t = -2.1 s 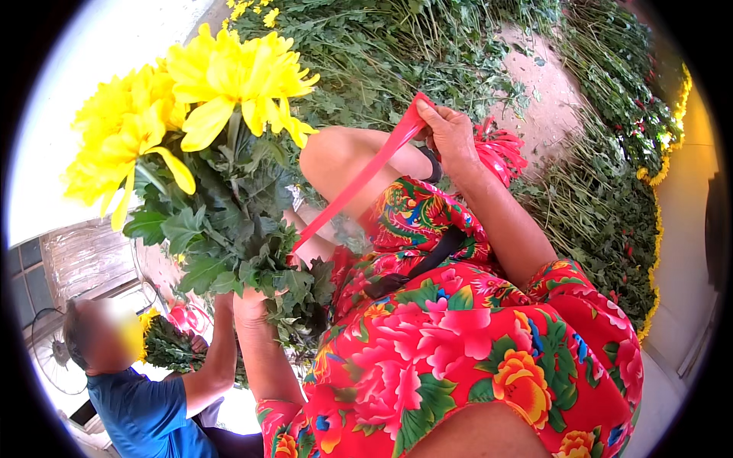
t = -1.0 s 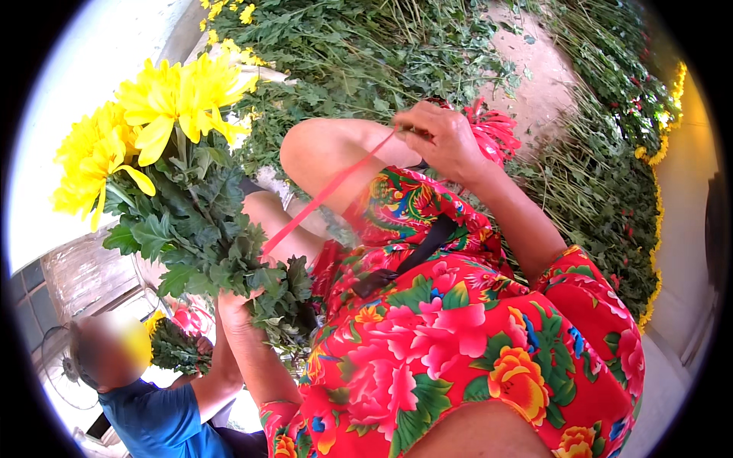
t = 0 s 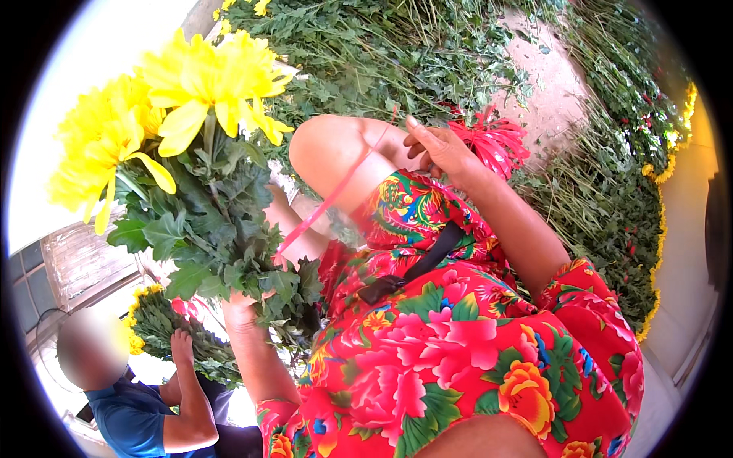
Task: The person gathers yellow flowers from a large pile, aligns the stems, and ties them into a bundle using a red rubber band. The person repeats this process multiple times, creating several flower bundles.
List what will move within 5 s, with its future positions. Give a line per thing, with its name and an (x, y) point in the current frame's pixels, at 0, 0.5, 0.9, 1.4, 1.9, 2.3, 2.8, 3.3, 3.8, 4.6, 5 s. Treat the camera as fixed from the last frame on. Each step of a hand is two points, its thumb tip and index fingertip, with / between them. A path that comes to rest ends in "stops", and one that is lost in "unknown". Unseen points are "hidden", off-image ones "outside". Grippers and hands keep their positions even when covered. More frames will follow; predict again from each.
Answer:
bunch of yellow chrysanthemums: (208, 206) (207, 212) (212, 210) (212, 204) (227, 202) (269, 179) (294, 169) (323, 210) (333, 208) (326, 201) (334, 197)
red ribbon strip: (334, 195) (342, 187) (351, 176) (352, 174) (314, 238) (326, 193) (323, 204) (321, 216) (315, 214) (306, 218) (318, 224)
left hand: (264, 289)/(256, 255) (262, 288)/(254, 257) (265, 289)/(258, 256) (268, 286)/(266, 259) (274, 281)/(264, 253) (296, 276)/(284, 240) (307, 219)/(289, 203) (311, 233)/(294, 230) (282, 208)/(293, 209) (297, 214)/(291, 225) (299, 217)/(292, 226)
right hand: (403, 126)/(407, 150) (381, 111)/(370, 123) (398, 105)/(397, 112) (413, 112)/(410, 116) (353, 234)/(335, 218) (349, 200)/(342, 193) (370, 259)/(377, 253) (299, 199)/(305, 194) (299, 195)/(293, 187) (312, 208)/(310, 205) (318, 203)/(304, 203)

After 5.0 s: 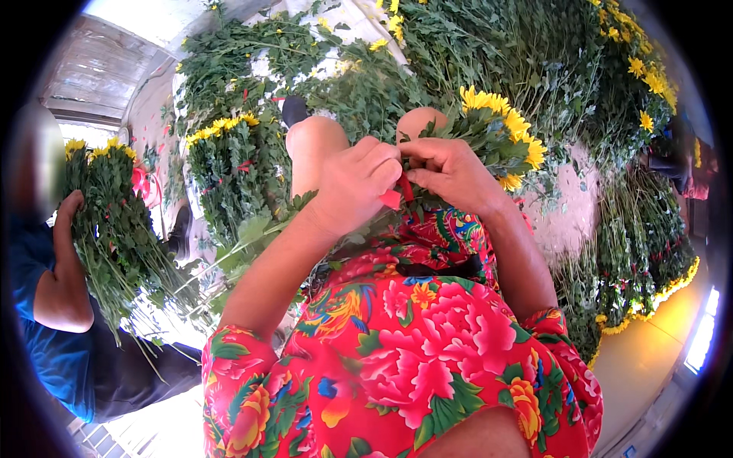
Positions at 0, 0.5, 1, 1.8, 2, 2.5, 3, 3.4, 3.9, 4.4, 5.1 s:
bunch of yellow chrysanthemums: (435, 177) (429, 174) (437, 171) (436, 168) (436, 171) (426, 187) (415, 183) (288, 99) (238, 151) (254, 171) (266, 108)
red ribbon strip: (403, 188) (400, 188) (407, 177) (405, 189) (398, 179) (405, 191) (412, 184) (268, 131) (232, 170) (244, 185) outside
left hand: (389, 170)/(387, 173) (361, 174)/(358, 171) (404, 179)/(405, 178) (399, 180)/(384, 178) (392, 181)/(384, 180) (391, 178)/(393, 171) (397, 203)/(395, 163) (278, 145)/(259, 129) (242, 174)/(228, 170) (249, 191)/(239, 188) outside
right hand: (414, 172)/(402, 163) (437, 197)/(432, 194) (430, 183)/(419, 175) (426, 208)/(422, 201) (420, 193)/(417, 182) (413, 164)/(407, 157) (414, 153)/(406, 140) (482, 154)/(485, 129) (481, 171)/(482, 159) (466, 152)/(467, 143) (462, 63)/(468, 48)

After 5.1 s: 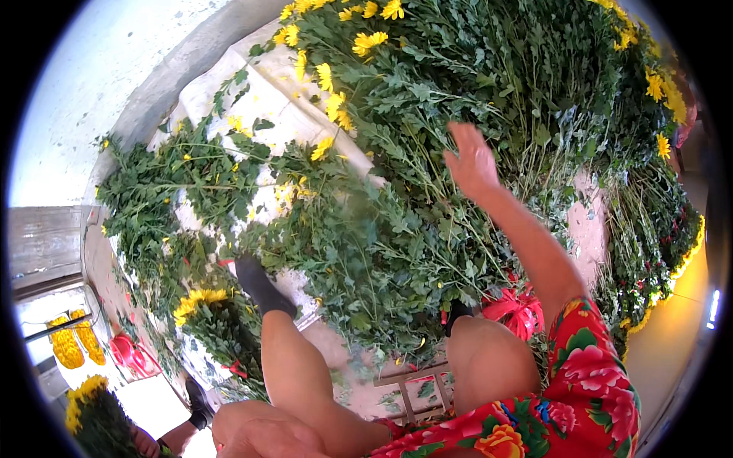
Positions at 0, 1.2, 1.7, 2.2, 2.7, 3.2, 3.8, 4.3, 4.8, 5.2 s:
bunch of yellow chrysanthemums: hidden (348, 212) (352, 213) (343, 208) (331, 227) (324, 226) (325, 226) (321, 227) (328, 214) (332, 219)
left hand: outside (337, 214)/(337, 218) (338, 223)/(337, 217) (337, 213)/(341, 213) (322, 217)/(333, 213) (318, 211)/(331, 204) (327, 212)/(336, 205) stops
right hand: (451, 152)/(455, 125) (390, 246)/(387, 238) (386, 251)/(378, 245) (395, 236)/(390, 220) (389, 221)/(389, 209) (392, 237)/(385, 223) (402, 214)/(407, 210) (397, 222)/(393, 206) (385, 242)/(371, 222) (403, 201)/(395, 182)

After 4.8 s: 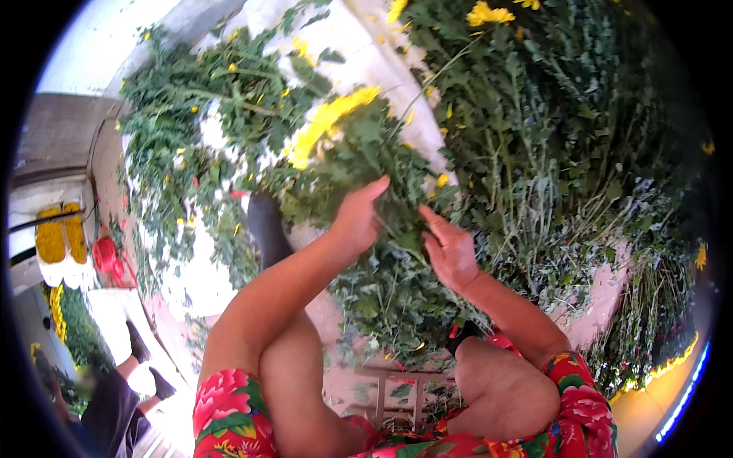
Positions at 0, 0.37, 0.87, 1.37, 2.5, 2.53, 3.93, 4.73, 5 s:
bunch of yellow chrysanthemums: (378, 183) (381, 190) (375, 192) (366, 178) (356, 173) (357, 173) (377, 191) stops
left hand: (383, 179)/(396, 179) (380, 181)/(394, 178) (374, 177)/(390, 177) (350, 147)/(383, 143) (352, 158)/(373, 152) (351, 157)/(372, 152) (362, 180)/(385, 182) stops
right hand: (429, 236)/(424, 209) (467, 200)/(468, 177) (497, 191)/(499, 170) (456, 253)/(441, 226) (433, 183)/(420, 149) (436, 187)/(426, 154) (474, 148)/(471, 139) (527, 195)/(527, 182) (588, 127)/(622, 114)

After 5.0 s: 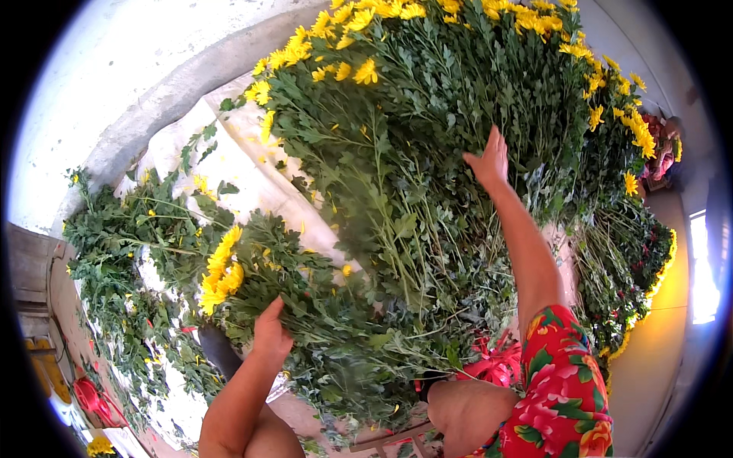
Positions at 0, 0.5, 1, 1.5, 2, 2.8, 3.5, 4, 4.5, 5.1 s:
bunch of yellow chrysanthemums: (298, 300) (307, 300) (302, 307) (286, 314) (284, 313) (258, 336) (250, 340) stops
handful of leafy yellow flower stems: (441, 114) (441, 114) (408, 125) (371, 204) (371, 204) (371, 204) (371, 204) hidden hidden hidden
left hand: (279, 296)/(296, 291) (290, 293)/(303, 289) (288, 298)/(301, 291) (267, 302)/(285, 295) (267, 302)/(286, 297) (233, 325)/(251, 316) (228, 327)/(245, 317) stops
right hand: (464, 157)/(492, 127) (439, 152)/(473, 121) (443, 196)/(463, 162) (420, 241)/(448, 201) (403, 216)/(418, 183) (379, 328)/(376, 309) (387, 291)/(382, 280) (394, 266)/(400, 258) (360, 279)/(357, 260) (349, 277)/(348, 265)

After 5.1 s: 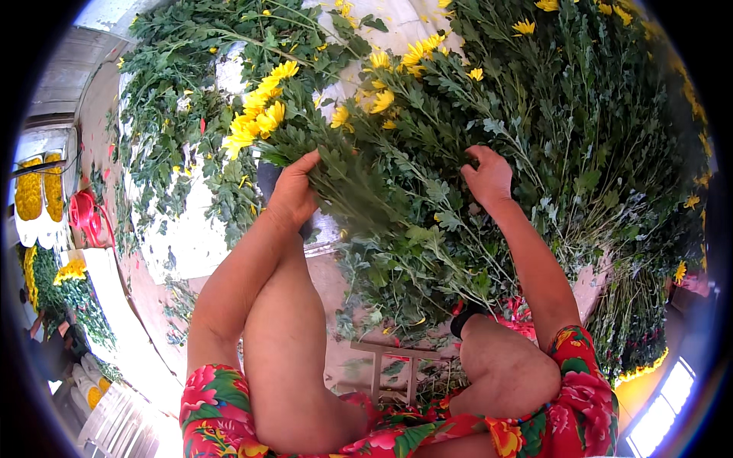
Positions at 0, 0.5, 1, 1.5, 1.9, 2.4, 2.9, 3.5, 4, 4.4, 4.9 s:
bunch of yellow chrysanthemums: (334, 169) (337, 166) (337, 162) (338, 158) (333, 176) (332, 165) (333, 154) (333, 168) (335, 166) (329, 151) (326, 176)
left hand: (318, 148)/(342, 144) (326, 146)/(348, 142) (327, 144)/(349, 141) (331, 143)/(358, 134) (325, 145)/(343, 153) (320, 134)/(338, 147) (290, 133)/(346, 124) (320, 138)/(341, 142) (318, 137)/(341, 139) (318, 138)/(343, 133) (316, 147)/(339, 150)
right hand: (465, 167)/(469, 156) (475, 154)/(479, 133) (460, 168)/(452, 135) (416, 223)/(392, 191) (466, 155)/(465, 140) (475, 158)/(474, 133) (416, 202)/(396, 176) (451, 172)/(452, 159) (450, 174)/(446, 149) (404, 197)/(382, 164) (426, 181)/(426, 160)

